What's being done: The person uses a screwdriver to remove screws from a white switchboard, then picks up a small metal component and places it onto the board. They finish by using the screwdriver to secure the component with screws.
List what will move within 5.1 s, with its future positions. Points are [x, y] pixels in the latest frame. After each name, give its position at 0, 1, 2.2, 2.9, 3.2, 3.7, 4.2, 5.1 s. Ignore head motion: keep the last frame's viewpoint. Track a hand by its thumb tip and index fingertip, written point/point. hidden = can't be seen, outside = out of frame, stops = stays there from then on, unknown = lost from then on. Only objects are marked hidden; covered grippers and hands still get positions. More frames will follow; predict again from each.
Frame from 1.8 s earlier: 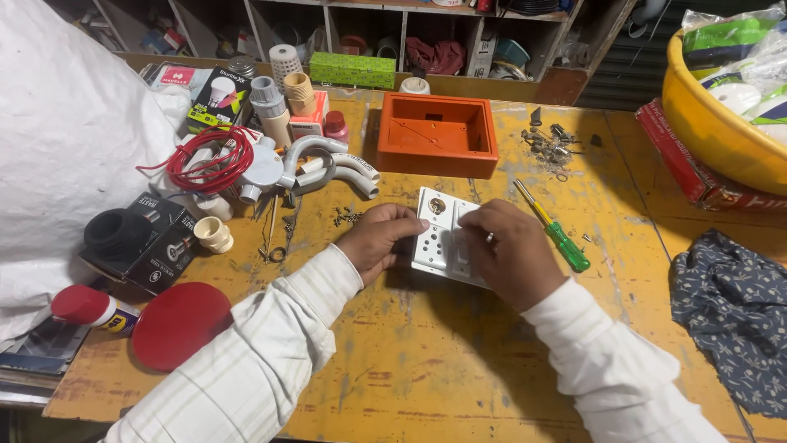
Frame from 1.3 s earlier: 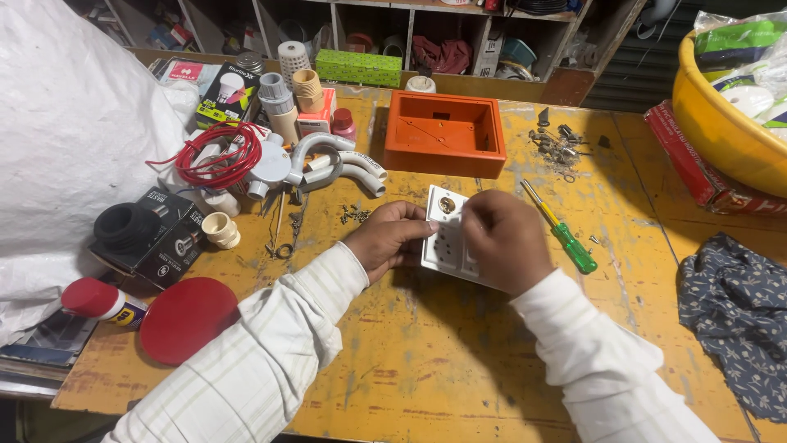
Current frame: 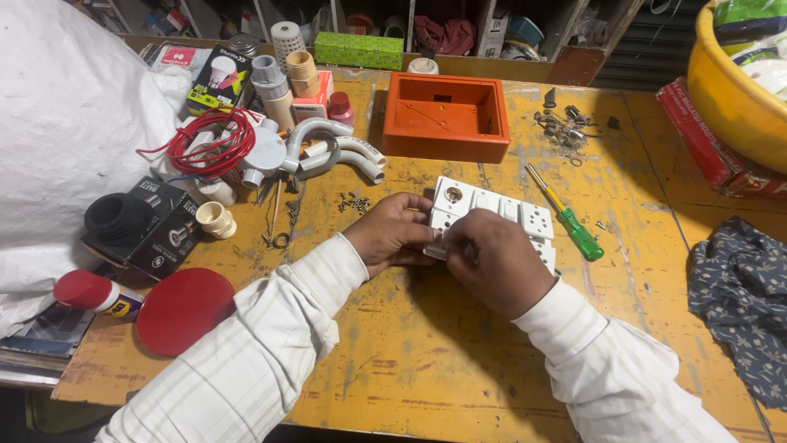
white switchboard: [494, 223] [490, 258] stops
white module with round opening: [454, 197] [476, 220] [470, 215] stops
small metal component: hidden hidden [464, 206] [467, 204] [472, 209] [474, 219] [479, 222] [471, 215]
left hand: [437, 231]/[432, 209] [429, 210]/[433, 207] [453, 199]/[460, 205] [459, 199]/[466, 204] [462, 209]/[465, 206] [468, 215]/[472, 212] [469, 221]/[468, 215] [470, 225]/[469, 217]
right hand: [453, 254]/[452, 243] [499, 209]/[501, 204] [472, 209]/[475, 203] [473, 215]/[479, 207] [477, 215]/[482, 210] [483, 213]/[481, 216] [499, 201]/[486, 219] [482, 213]/[482, 223]

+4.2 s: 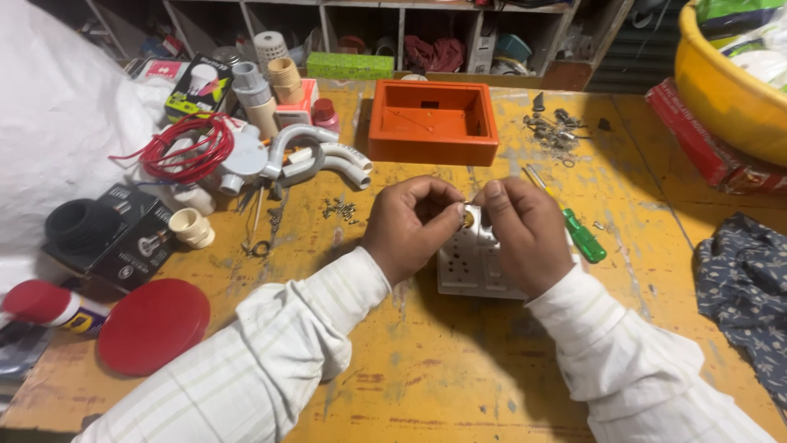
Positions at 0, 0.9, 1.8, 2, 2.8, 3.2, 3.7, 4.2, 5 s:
small metal component: [470, 210] [461, 203] [492, 197] [481, 196] [469, 203] [464, 205] [460, 207] [456, 211] [456, 228]
left hand: [459, 210]/[458, 204] [460, 214]/[459, 206] [337, 185]/[333, 188] [337, 190]/[338, 191] [391, 270]/[386, 257] [425, 206]/[421, 202] [439, 202]/[441, 192] [441, 208]/[443, 196] [441, 227]/[446, 223]
right hand: [490, 186]/[478, 207] [473, 199]/[473, 212] [508, 196]/[506, 176] [503, 196]/[507, 178] [488, 192]/[481, 190] [476, 203]/[469, 195] [473, 208]/[474, 196] [467, 215]/[471, 203] [465, 226]/[469, 213]

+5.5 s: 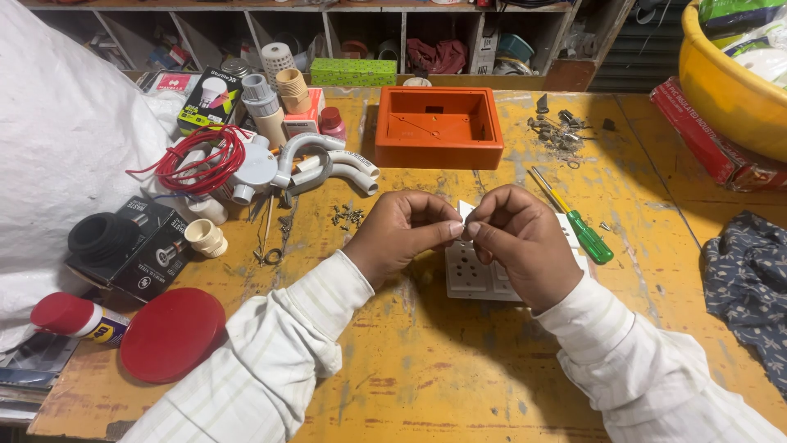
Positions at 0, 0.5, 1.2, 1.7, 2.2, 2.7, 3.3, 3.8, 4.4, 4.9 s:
left hand: [455, 231]/[458, 222] [462, 234]/[464, 224] [456, 234]/[461, 223] [456, 227]/[447, 200] [461, 228]/[453, 207] stops
right hand: [474, 229]/[480, 219] [477, 222]/[486, 203] [477, 231]/[484, 203] [474, 231]/[483, 205] [477, 215]/[484, 200] [477, 218]/[472, 231] [481, 207]/[476, 239] [479, 216]/[475, 232] [484, 209]/[479, 235] [474, 216]/[470, 232]

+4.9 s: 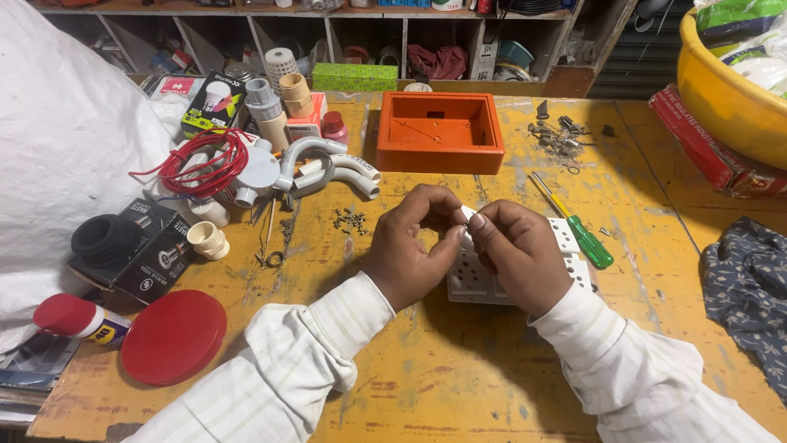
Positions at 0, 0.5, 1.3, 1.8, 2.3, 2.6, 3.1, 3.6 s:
left hand: [461, 230]/[455, 209] [455, 223]/[446, 200] [450, 225]/[447, 200] [449, 220]/[445, 200] [453, 225]/[442, 196] [451, 225]/[442, 201] [452, 221]/[448, 205] [447, 210]/[439, 194]
right hand: [477, 220]/[473, 235] [471, 234]/[470, 220] [466, 239]/[470, 228] [464, 245]/[462, 235] [469, 236]/[473, 227] [467, 238]/[471, 224] [464, 243]/[469, 236] [470, 238]/[476, 228]

